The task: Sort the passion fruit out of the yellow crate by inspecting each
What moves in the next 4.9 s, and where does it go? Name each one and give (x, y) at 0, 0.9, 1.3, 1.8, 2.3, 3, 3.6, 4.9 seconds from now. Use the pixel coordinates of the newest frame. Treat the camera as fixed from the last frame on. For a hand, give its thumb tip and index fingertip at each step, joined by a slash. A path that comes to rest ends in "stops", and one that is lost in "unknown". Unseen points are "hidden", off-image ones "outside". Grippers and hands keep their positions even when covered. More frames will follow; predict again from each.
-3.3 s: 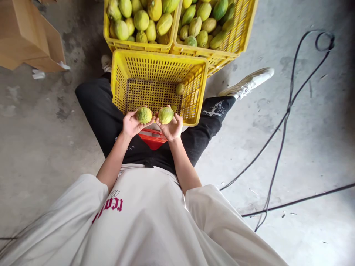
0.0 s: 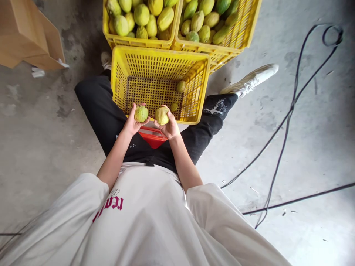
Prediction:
pale yellow wrinkled passion fruit: (141, 114) (145, 113) (144, 113) (144, 114) (148, 117) (143, 114) (145, 115) (142, 119)
left hand: (135, 102)/(143, 102) (140, 106)/(144, 105) (142, 103)/(143, 105) (143, 107)/(145, 107) (149, 113)/(147, 109) (140, 104)/(143, 105) (142, 106)/(144, 106) (140, 111)/(143, 115)
right hand: (164, 109)/(163, 107) (165, 108)/(163, 108) (165, 110)/(166, 108) (165, 109)/(164, 108) (168, 109)/(168, 107) (169, 109)/(169, 106) (172, 106)/(164, 107) (164, 116)/(165, 112)

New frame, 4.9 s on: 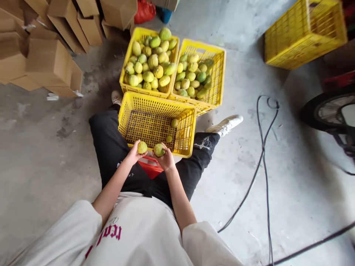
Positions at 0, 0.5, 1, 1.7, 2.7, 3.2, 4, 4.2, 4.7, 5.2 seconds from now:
pale yellow wrinkled passion fruit: (142, 148) (144, 149) (151, 142) hidden hidden hidden hidden hidden hidden hidden
green and yellow striped passion fruit: (159, 150) (163, 99) hidden hidden hidden hidden hidden hidden hidden hidden
large yellow-green passion fruit: (175, 123) (175, 123) (175, 123) (175, 123) hidden (146, 128) (141, 147) (140, 146) (140, 140) (142, 143)
small yellow-green passion fruit: (169, 138) (169, 138) (169, 138) (169, 138) (169, 142) (166, 139) (159, 147) stops
left hand: (140, 141)/(143, 144) (142, 142)/(142, 144) (149, 133)/(149, 133) (153, 145)/(152, 144) unknown
right hand: (162, 147)/(162, 144) (168, 104)/(169, 101) (161, 147)/(158, 143) (159, 146)/(158, 145) (166, 145)/(168, 140) (161, 137)/(164, 136) (160, 142)/(160, 139) (157, 145)/(159, 142) (165, 144)/(162, 141) (163, 146)/(160, 140)

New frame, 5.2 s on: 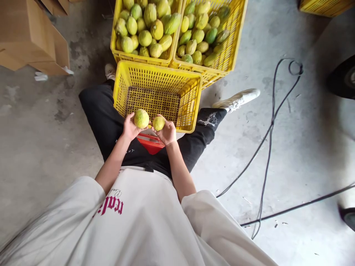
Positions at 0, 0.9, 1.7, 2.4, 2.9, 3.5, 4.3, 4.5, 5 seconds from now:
left hand: (135, 112)/(142, 112) (131, 110)/(142, 111) (133, 109)/(141, 110) (133, 108)/(141, 111) (132, 110)/(141, 112) (134, 111)/(142, 111) (133, 110)/(143, 109) (133, 109)/(141, 110) (131, 112)/(139, 105)
right hand: (163, 120)/(160, 115) (167, 117)/(162, 114) (169, 117)/(165, 117) (166, 115)/(163, 116) (166, 116)/(163, 117) (167, 114)/(165, 114) (165, 114)/(163, 113) (167, 115)/(164, 113) (171, 115)/(167, 114)

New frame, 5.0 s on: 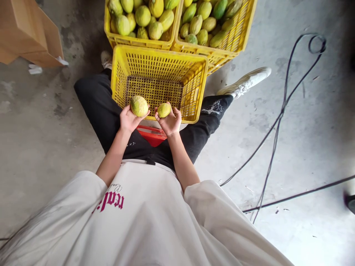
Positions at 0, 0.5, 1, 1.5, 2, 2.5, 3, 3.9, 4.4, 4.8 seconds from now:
small yellow-green passion fruit: (164, 110) (164, 110) (170, 116) (166, 112) (168, 114) (165, 113) stops
left hand: (131, 104)/(138, 96) (130, 101)/(139, 97) (125, 98)/(140, 100) (133, 100)/(140, 99) (130, 97)/(141, 103) (136, 101)/(144, 102) (131, 98)/(143, 105) (135, 101)/(142, 99) (134, 101)/(144, 99) (133, 102)/(139, 102)
right hand: (173, 105)/(169, 103) (171, 105)/(168, 102) (173, 105)/(170, 107) (171, 107)/(167, 103) (172, 104)/(169, 107) (171, 105)/(165, 104) (163, 106)/(161, 106) (164, 104)/(161, 107) stops

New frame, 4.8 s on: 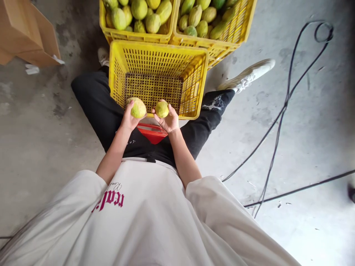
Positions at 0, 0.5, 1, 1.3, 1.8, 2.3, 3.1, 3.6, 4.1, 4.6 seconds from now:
right hand: (165, 100)/(160, 101) (163, 103)/(160, 102) (162, 105)/(158, 101) (157, 105)/(156, 104) (166, 102)/(160, 102) (163, 102)/(159, 101) (165, 101)/(161, 101) (161, 101)/(161, 101) (166, 101)/(162, 101) (163, 99)/(158, 103)

